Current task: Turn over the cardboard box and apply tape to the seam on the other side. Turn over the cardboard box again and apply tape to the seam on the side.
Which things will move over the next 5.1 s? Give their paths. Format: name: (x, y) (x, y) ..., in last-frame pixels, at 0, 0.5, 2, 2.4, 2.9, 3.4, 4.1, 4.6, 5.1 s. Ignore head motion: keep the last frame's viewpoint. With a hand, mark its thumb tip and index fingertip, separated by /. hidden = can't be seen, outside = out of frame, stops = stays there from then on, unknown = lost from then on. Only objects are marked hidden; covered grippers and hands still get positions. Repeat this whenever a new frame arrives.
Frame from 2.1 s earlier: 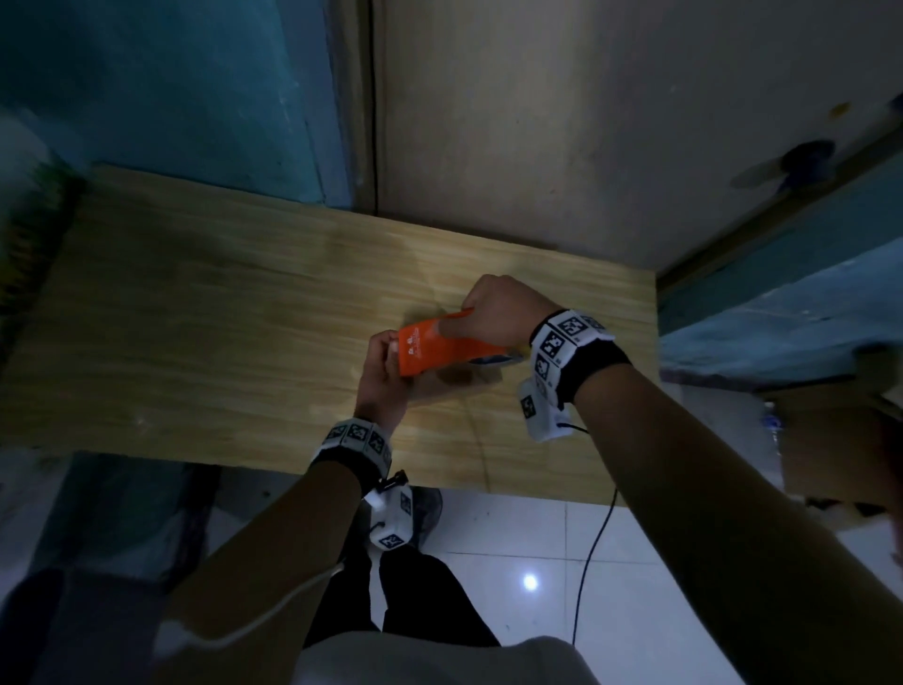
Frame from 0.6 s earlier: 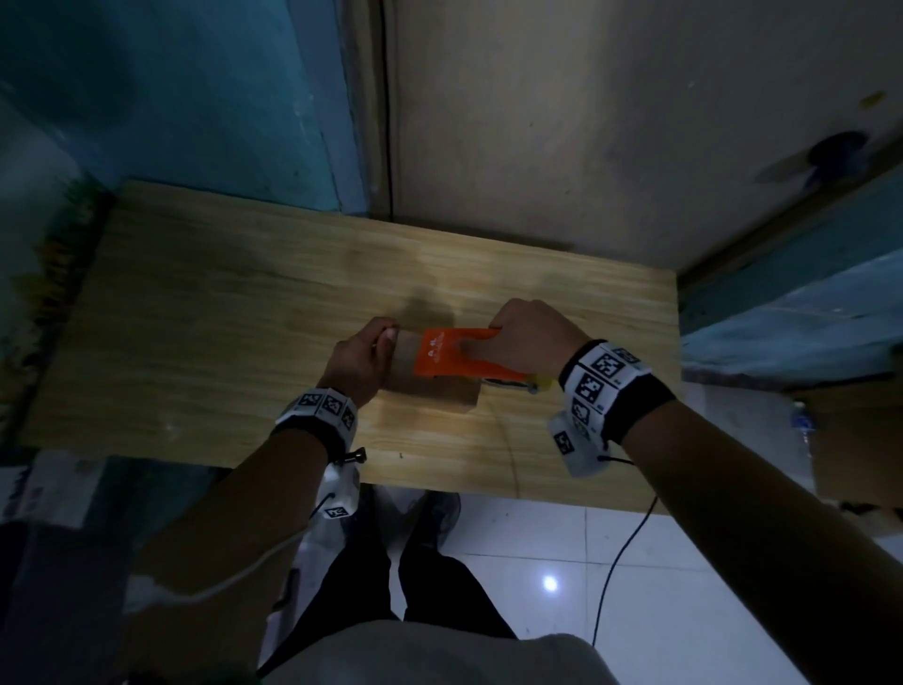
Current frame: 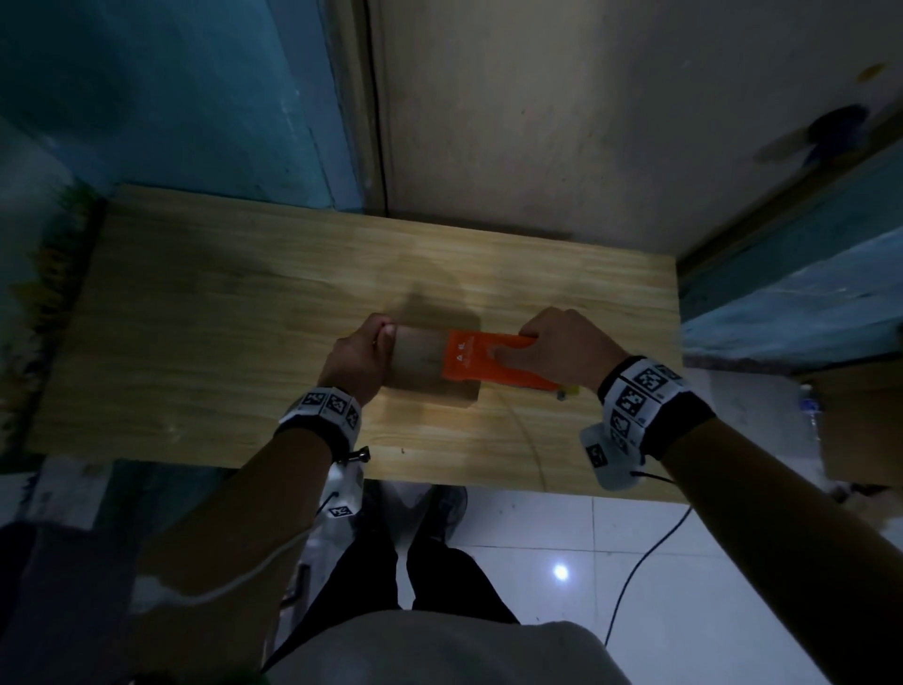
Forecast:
small brown cardboard box: (429, 363) (434, 366) (441, 368) (457, 372) (459, 374) (457, 374) (457, 372) (457, 372) (445, 372)
orange tape dispenser with tape roll: (501, 362) (541, 375) (552, 383) (557, 383) (557, 383) (566, 369) (546, 357) (555, 368) (555, 368)
left hand: (390, 323)/(393, 325) (391, 324)/(395, 325) (398, 326)/(413, 325) (420, 333)/(407, 341) (429, 332)/(412, 343) (427, 334)/(412, 344) (428, 333)/(411, 339) (425, 333)/(410, 340) (414, 331)/(410, 344)
right hand: (487, 347)/(529, 368) (532, 363)/(567, 383) (539, 369)/(577, 389) (542, 368)/(578, 385) (538, 368)/(579, 375) (562, 353)/(597, 375) (530, 370)/(548, 362) (501, 339)/(504, 303) (479, 346)/(499, 312)

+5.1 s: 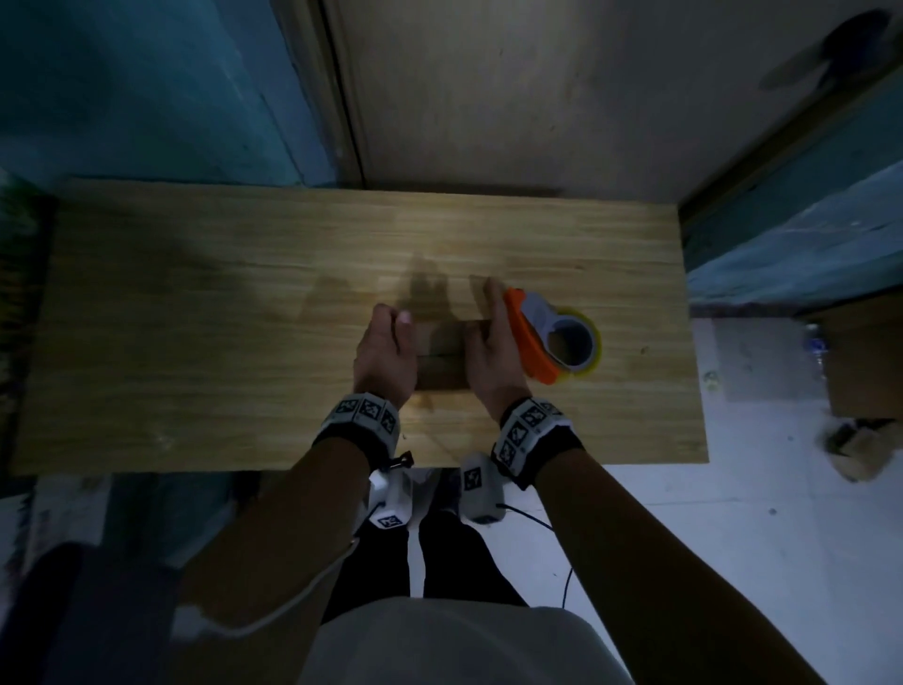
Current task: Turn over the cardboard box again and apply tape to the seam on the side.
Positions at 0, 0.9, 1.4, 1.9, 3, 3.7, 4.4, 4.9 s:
small brown cardboard box: (440, 354) (435, 357) (433, 354) (415, 303) (413, 338) (426, 339) (426, 345) (418, 350)
orange tape dispenser with tape roll: (550, 336) (550, 336) (550, 336) (550, 336) (550, 336) (532, 334) (424, 308) (398, 317)
left hand: (402, 314)/(400, 328) (413, 326)/(405, 319) (378, 302)/(390, 321) (373, 304)/(346, 278) (384, 352)/(376, 322) (380, 337)/(376, 330) (378, 332)/(381, 328) (360, 328)/(375, 328)
right hand: (474, 323)/(492, 284) (453, 329)/(477, 292) (479, 313)/(493, 321) (469, 313)/(495, 269) (453, 329)/(459, 311) (521, 341)/(556, 337) (417, 286)/(470, 314) (379, 295)/(441, 314)

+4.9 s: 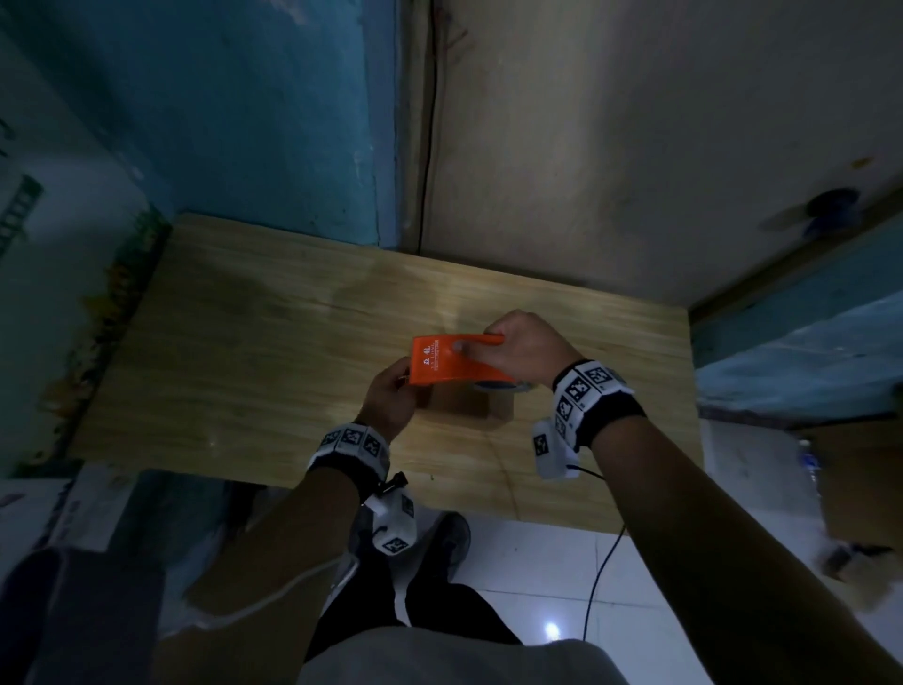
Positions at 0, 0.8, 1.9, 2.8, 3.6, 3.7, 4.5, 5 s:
orange tape dispenser with tape roll: (466, 362) (470, 355) (487, 361) (458, 363) stops
left hand: (423, 369)/(436, 370) (419, 366)/(430, 370) (419, 360)/(424, 373) (397, 373)/(406, 381) (401, 369)/(408, 386) (402, 370)/(409, 388) (388, 377)/(408, 363) (459, 405)/(441, 368)
right hand: (453, 341)/(499, 365) (464, 335)/(495, 365) (472, 348)/(518, 366) (440, 349)/(487, 359) (440, 341)/(483, 353) stops

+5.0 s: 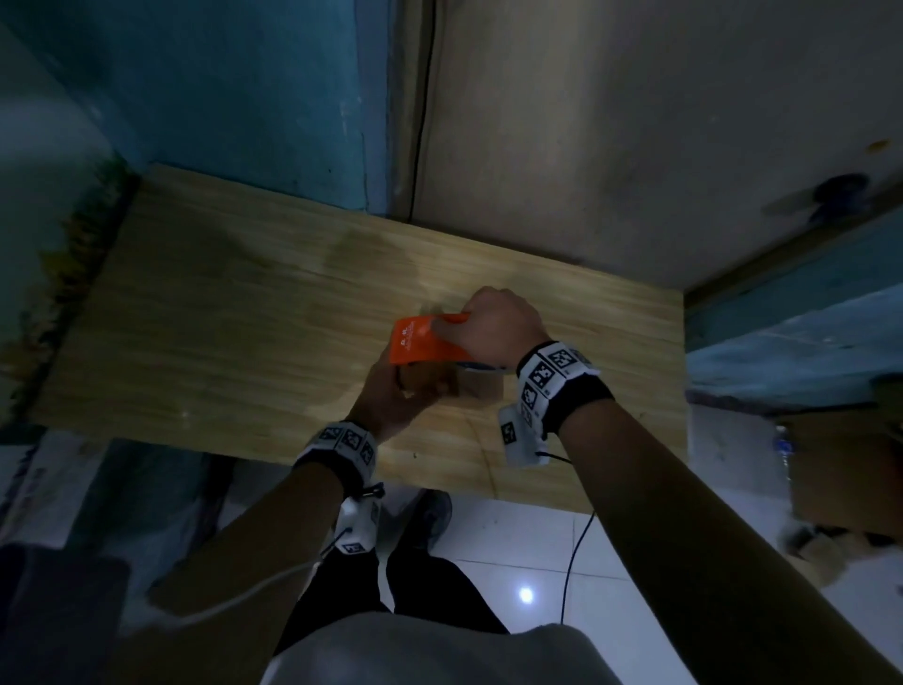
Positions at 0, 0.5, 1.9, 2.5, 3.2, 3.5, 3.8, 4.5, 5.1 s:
orange tape dispenser with tape roll: (440, 343) (443, 341) (452, 343) (451, 344) (485, 351) (485, 352) (455, 339) (474, 353) (532, 372)
left hand: (445, 384)/(429, 344) (453, 401)/(429, 348) (398, 332)/(416, 336) (413, 348)/(419, 326) (425, 331)/(434, 336) (425, 330)/(427, 340) (407, 317)/(413, 328) (421, 323)/(412, 336) (425, 322)/(413, 339)
right hand: (427, 319)/(469, 334) (426, 321)/(474, 335) (440, 323)/(483, 346) (439, 321)/(484, 339) (473, 332)/(518, 354) (474, 330)/(517, 353) (443, 320)/(485, 326) (462, 335)/(507, 339) (525, 356)/(565, 387)

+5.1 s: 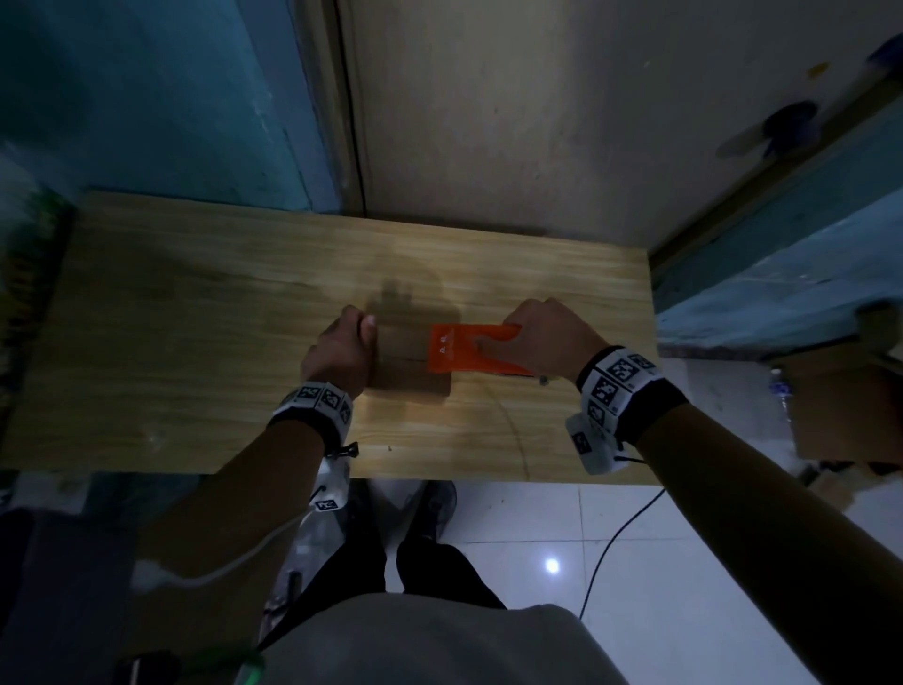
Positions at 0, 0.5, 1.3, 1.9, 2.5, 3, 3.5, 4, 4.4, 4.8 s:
small brown cardboard box: (409, 363) (411, 363) (411, 363) (410, 364) (411, 364) (412, 363) (410, 361) (395, 355) stops
orange tape dispenser with tape roll: (481, 350) (519, 364) (531, 368) (512, 367) (479, 357) (496, 344) (523, 348) (523, 355) stops
right hand: (470, 335)/(517, 361) (519, 353)/(553, 378) (525, 357)/(558, 377) (499, 354)/(542, 362) (467, 339)/(504, 334) (493, 331)/(514, 338) (505, 359)/(522, 365) (400, 344)/(395, 313) (408, 353)/(416, 307) (425, 353)/(440, 310)

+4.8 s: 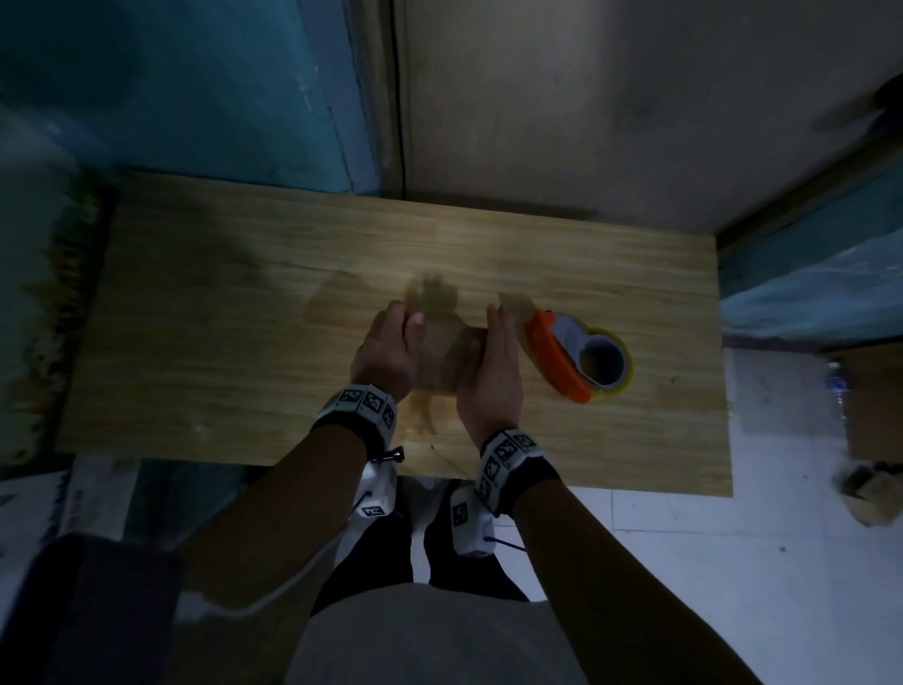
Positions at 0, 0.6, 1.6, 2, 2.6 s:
left hand: (416, 313)/(412, 324) (447, 338)/(418, 318) (410, 321)/(412, 301) (431, 311)/(387, 299) (428, 322)/(401, 310)
right hand: (475, 353)/(493, 307) (491, 345)/(508, 317) (495, 340)/(499, 320) (469, 329)/(493, 320) (473, 327)/(486, 323)

